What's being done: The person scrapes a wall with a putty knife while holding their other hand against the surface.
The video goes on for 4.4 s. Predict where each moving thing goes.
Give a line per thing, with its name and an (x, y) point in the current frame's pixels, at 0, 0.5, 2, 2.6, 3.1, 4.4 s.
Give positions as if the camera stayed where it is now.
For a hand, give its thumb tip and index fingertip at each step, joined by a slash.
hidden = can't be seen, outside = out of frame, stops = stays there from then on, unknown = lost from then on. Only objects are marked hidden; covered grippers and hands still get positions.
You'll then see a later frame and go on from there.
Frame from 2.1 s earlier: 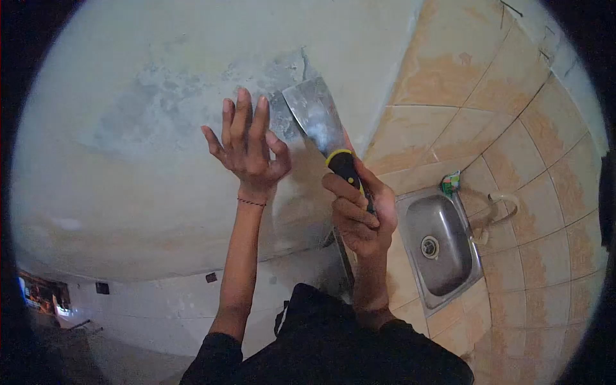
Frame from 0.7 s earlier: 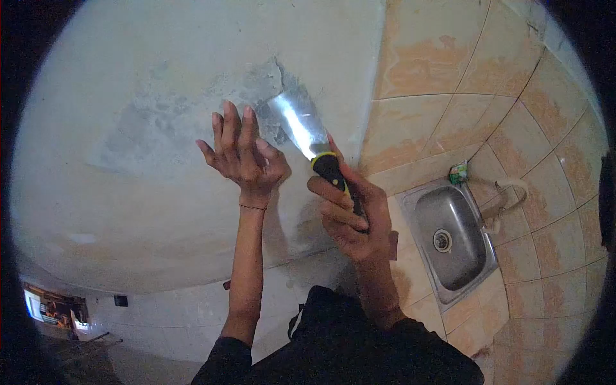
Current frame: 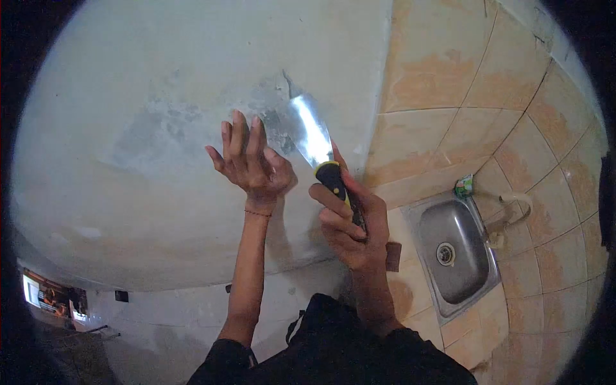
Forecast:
putty knife with black and yellow handle: (323, 158) (321, 155) (324, 156) (324, 155) (324, 146) (342, 158)
right hand: (351, 173)/(333, 152) (348, 174)/(329, 152) (351, 175)/(344, 186) (352, 173)/(337, 171) (359, 166)/(335, 164) (363, 169)/(345, 165)

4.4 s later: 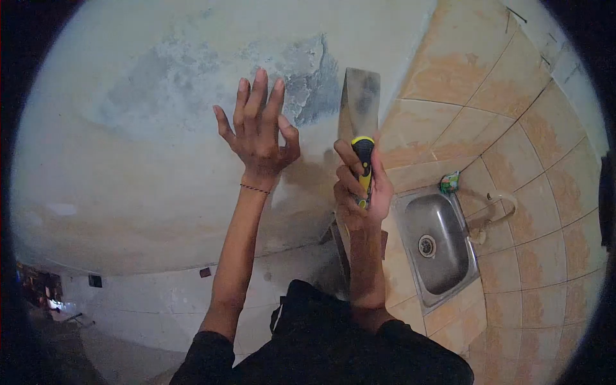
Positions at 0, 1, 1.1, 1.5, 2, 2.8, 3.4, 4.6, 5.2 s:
right hand: (381, 148)/(365, 141) (382, 149)/(367, 119) (381, 149)/(366, 120) (380, 152)/(368, 124) (380, 154)/(366, 126) (382, 152)/(366, 123) (380, 146)/(369, 120) (377, 150)/(367, 122) (382, 152)/(365, 123)

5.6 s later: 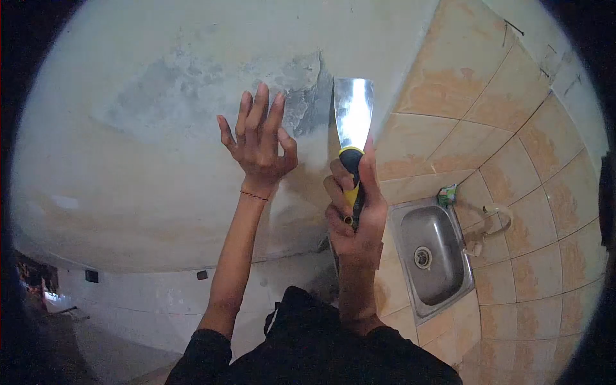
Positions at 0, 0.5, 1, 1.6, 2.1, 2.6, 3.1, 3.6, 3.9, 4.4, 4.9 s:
putty knife with black and yellow handle: (352, 147) (354, 166) (336, 156) (343, 156) (336, 149) (327, 152) (328, 151) (338, 153) stops
left hand: (277, 128)/(282, 96) (276, 128)/(280, 94) (278, 129)/(281, 94) (277, 130)/(282, 95) (277, 127)/(278, 97) (275, 129)/(282, 98) (275, 127)/(278, 93) (285, 123)/(276, 84) (289, 125)/(274, 84) (287, 125)/(275, 85) (284, 123)/(273, 86)
right hand: (377, 162)/(363, 134) (368, 182)/(363, 152) (338, 178)/(347, 151) (361, 176)/(343, 159) (357, 167)/(342, 137) (347, 168)/(337, 168) (347, 166)/(335, 173) (362, 168)/(347, 137) (366, 165)/(348, 140) (362, 164)/(355, 169) (362, 166)/(350, 153)

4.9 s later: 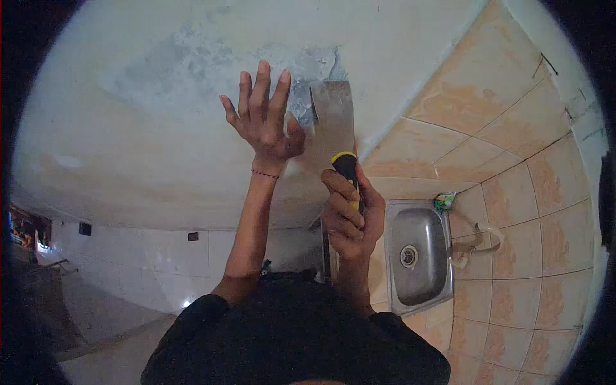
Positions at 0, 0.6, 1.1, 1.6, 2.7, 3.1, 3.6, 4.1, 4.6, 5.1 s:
putty knife with black and yellow handle: (342, 149) (344, 146) (344, 147) (341, 148) (340, 148) (341, 146) (342, 144) (344, 154) (352, 141) (371, 193)
right hand: (363, 167)/(353, 153) (364, 166)/(357, 174) (363, 165)/(356, 165) (360, 167)/(353, 169) (361, 168)/(352, 177) (362, 167)/(355, 179) (359, 166)/(350, 175) (363, 170)/(348, 174) (342, 163)/(348, 133) (375, 208)/(377, 184)

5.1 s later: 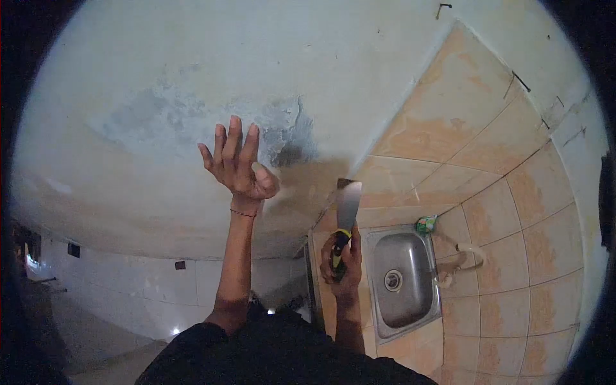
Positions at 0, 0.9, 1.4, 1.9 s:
putty knife with black and yellow handle: (344, 228) (308, 186) (307, 228) (318, 195)
right hand: (346, 243)/(350, 219) (306, 209)/(311, 182) (308, 245)/(317, 213) (330, 211)/(317, 201)

